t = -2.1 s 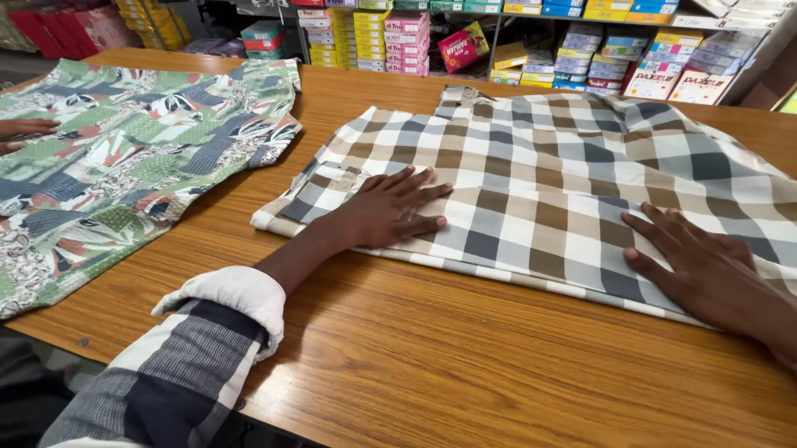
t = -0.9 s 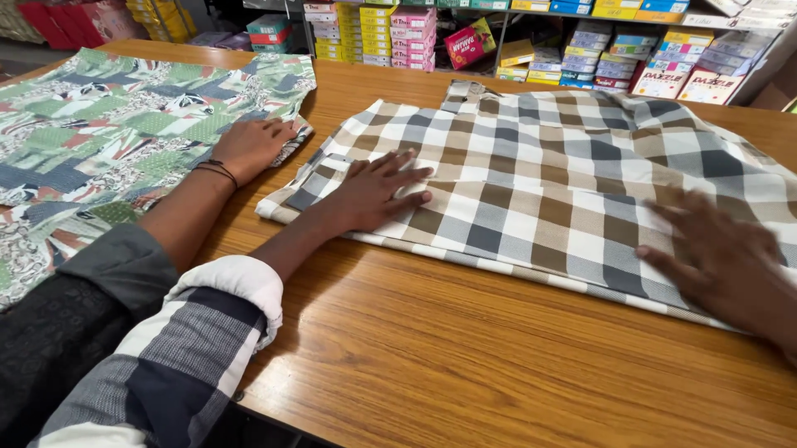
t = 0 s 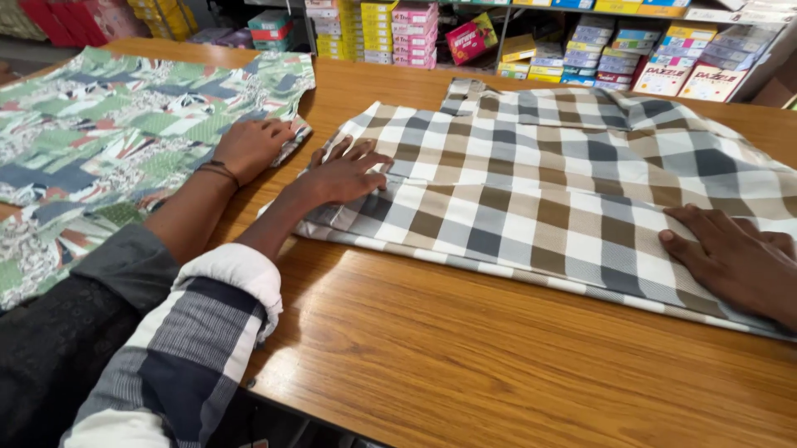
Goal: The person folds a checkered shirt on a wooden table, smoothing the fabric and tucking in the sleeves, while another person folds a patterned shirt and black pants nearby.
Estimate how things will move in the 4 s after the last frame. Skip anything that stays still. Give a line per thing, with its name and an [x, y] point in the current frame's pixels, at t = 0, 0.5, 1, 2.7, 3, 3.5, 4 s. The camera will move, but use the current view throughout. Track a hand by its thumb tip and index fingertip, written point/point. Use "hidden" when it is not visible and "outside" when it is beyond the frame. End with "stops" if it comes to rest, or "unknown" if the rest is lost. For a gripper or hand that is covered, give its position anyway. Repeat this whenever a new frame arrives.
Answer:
brown, grey and white checkered shirt: [558, 199] [542, 208] [545, 206] [584, 256] [589, 256] [561, 244] [579, 255]
left hand: [383, 185]/[389, 163] [401, 131]/[393, 115] [400, 151]/[397, 123] [395, 183]/[383, 167] [423, 204]/[422, 172] [570, 172]/[626, 151] [555, 169]/[565, 162]
right hand: [669, 242]/[670, 220] [662, 123]/[676, 119] [653, 154]/[688, 137] unknown

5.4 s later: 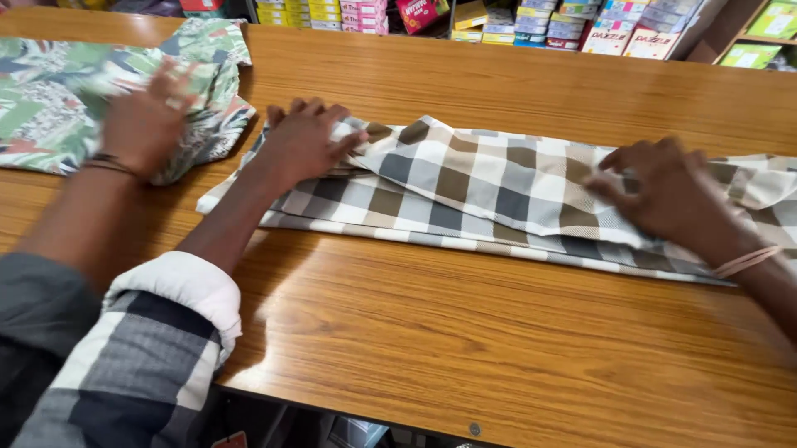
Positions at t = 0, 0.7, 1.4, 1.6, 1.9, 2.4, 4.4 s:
brown, grey and white checkered shirt: [523, 199] [498, 196] [497, 195] [500, 195] [507, 198] [502, 201] [495, 182]
left hand: [366, 138]/[347, 126] [337, 171]/[350, 146] [301, 160]/[304, 146] [305, 154]/[322, 135] [307, 177]/[326, 145] [381, 175]/[390, 143] [391, 176]/[383, 138]
right hand: [593, 185]/[611, 170] [588, 197]/[603, 178] [596, 186]/[609, 181] [621, 165]/[628, 164] [731, 149]/[734, 157] [626, 188]/[639, 166] [639, 186]/[644, 164]

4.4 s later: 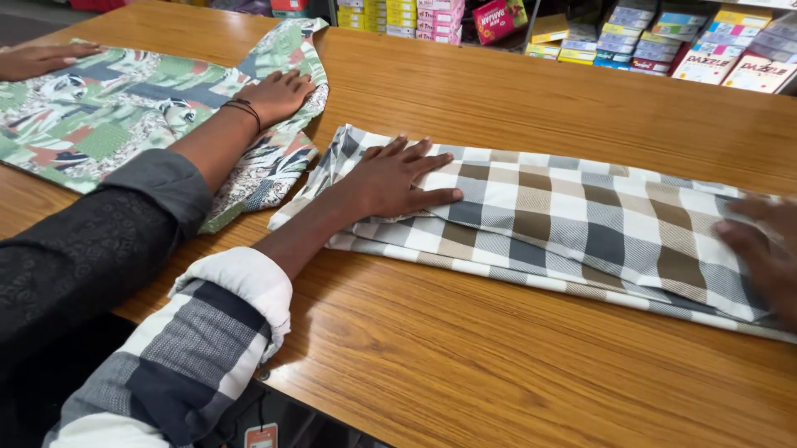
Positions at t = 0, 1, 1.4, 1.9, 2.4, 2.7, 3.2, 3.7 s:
left hand: [456, 199]/[449, 156] [477, 214]/[486, 179] [448, 188]/[448, 156] [447, 189]/[446, 156] [441, 192]/[445, 156] stops
right hand: [740, 239]/[746, 213] [672, 259]/[690, 211] [672, 261]/[683, 213] [674, 261]/[681, 213] [672, 263]/[680, 217] [673, 266]/[678, 216] [668, 264]/[677, 215] [671, 267]/[663, 222]

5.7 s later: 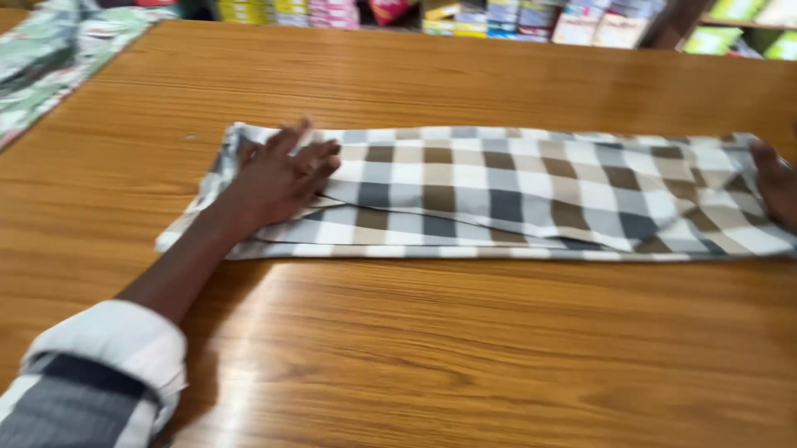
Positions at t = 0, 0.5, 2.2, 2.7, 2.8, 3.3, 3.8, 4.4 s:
left hand: [333, 172]/[333, 145] [371, 202]/[369, 158] [379, 200]/[379, 156] [379, 201]/[379, 157] [378, 199]/[378, 157] [376, 200]/[377, 158] [341, 170]/[341, 145] [340, 175]/[340, 147]
right hand: [742, 161]/[749, 125] [624, 187]/[627, 153] [664, 177]/[665, 132] [648, 173]/[656, 153] [647, 175]/[657, 153] [648, 174]/[655, 149] [646, 178]/[656, 153] [645, 173]/[651, 149]

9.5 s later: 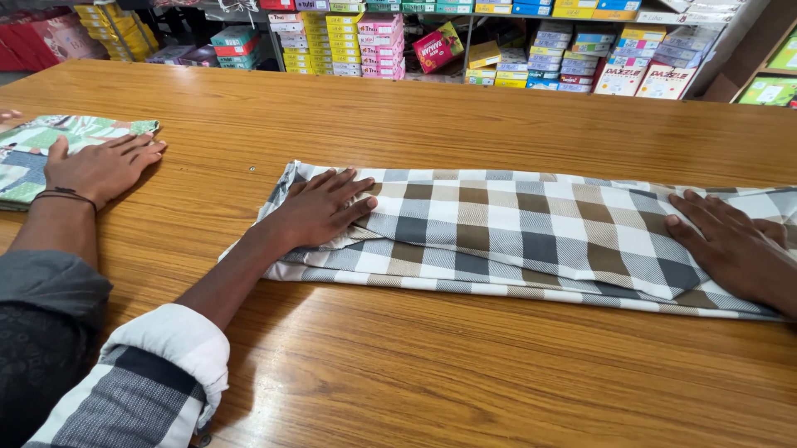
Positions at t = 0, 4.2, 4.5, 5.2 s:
brown, grey and white checkered shirt: [526, 239] [534, 222] [532, 234] [577, 236]
left hand: [371, 208]/[370, 182] [335, 187]/[325, 173] [344, 154]/[333, 135] [582, 166]/[560, 181]

